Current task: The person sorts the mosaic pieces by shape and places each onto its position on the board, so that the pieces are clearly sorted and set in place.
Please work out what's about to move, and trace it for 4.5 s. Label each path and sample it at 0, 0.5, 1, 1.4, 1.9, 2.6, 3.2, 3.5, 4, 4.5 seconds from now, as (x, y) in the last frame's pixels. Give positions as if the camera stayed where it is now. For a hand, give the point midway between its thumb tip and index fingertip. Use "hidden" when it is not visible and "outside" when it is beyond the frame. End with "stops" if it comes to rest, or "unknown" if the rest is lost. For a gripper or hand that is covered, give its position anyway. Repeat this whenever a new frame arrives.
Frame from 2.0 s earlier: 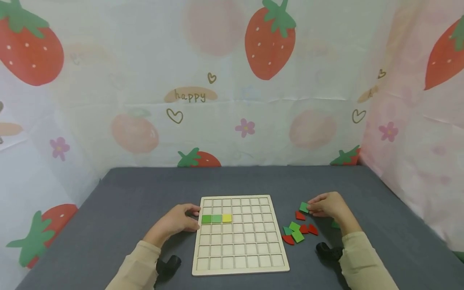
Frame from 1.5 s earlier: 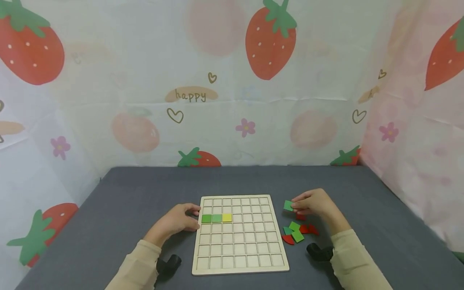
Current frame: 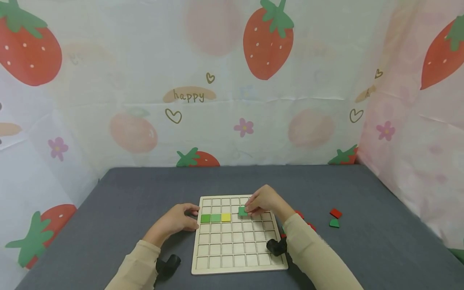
right hand: (241, 204) (236, 207) (235, 209) (235, 209) (251, 198) (276, 202) (283, 210) (285, 214) (287, 219) (288, 219)

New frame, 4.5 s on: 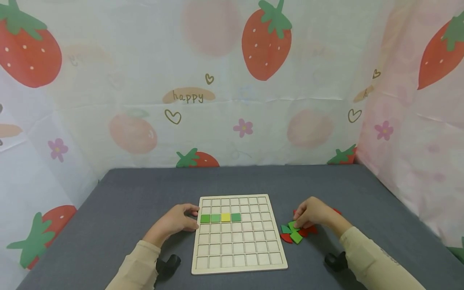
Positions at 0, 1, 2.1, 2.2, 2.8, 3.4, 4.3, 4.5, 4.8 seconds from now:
bright green square tile: (294, 226) (271, 213) (250, 215) (249, 215) stops
right hand: (288, 219) (266, 205) (248, 206) (246, 207) (244, 208) (244, 208) (270, 211) (274, 214) (278, 217)

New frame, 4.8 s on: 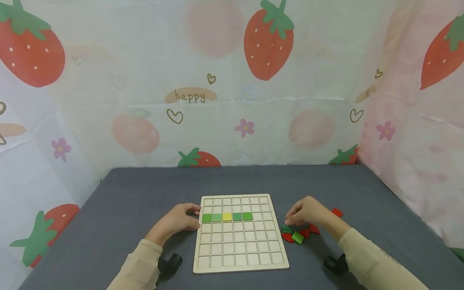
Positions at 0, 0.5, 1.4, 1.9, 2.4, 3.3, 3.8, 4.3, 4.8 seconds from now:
bright green square tile: (298, 238) (298, 238) (300, 242) (302, 241) (282, 223) (261, 213) (258, 215) stops
red quarter-circle tile: (305, 233) (307, 235) (313, 242) stops
right hand: (279, 217) (285, 226) (292, 234) (293, 232) (275, 215) (256, 205) (254, 206) stops

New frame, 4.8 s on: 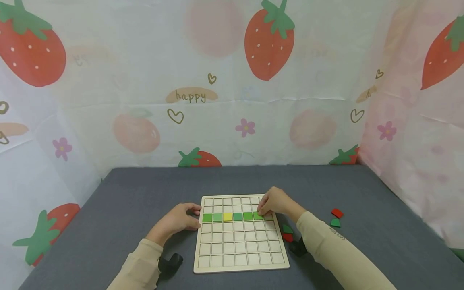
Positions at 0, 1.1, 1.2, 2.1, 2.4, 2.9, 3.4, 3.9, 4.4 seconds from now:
red square tile: (337, 213) (337, 213) (337, 213) (337, 213) (337, 213) (336, 212) (336, 212) (331, 211) (303, 208)
right hand: (254, 208) (282, 198) (286, 198) (322, 201) (328, 203) (326, 208) (325, 208) (323, 204) (296, 202)

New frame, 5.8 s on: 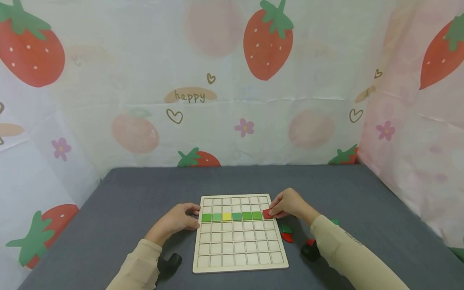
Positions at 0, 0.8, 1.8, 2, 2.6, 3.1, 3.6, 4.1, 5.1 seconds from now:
red quarter-circle tile: (299, 214) (299, 214) (299, 214) (299, 214) (298, 213) (299, 214) (284, 211) (269, 211) (230, 219)
right hand: (264, 207) (263, 209) (281, 205) (286, 205) (290, 209) (290, 208) (274, 201) (260, 203) (228, 213)

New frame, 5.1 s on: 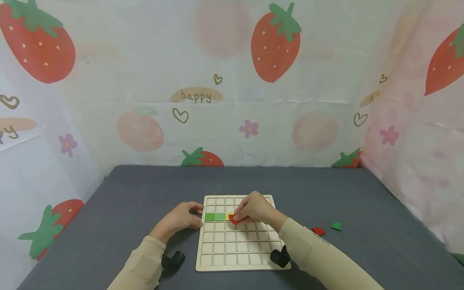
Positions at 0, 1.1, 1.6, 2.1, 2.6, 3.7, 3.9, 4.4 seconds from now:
red quarter-circle tile: (233, 219) (211, 224) stops
right hand: (231, 212) (211, 217) (211, 218) (218, 215) (250, 206) (279, 219) (280, 221) (280, 223)

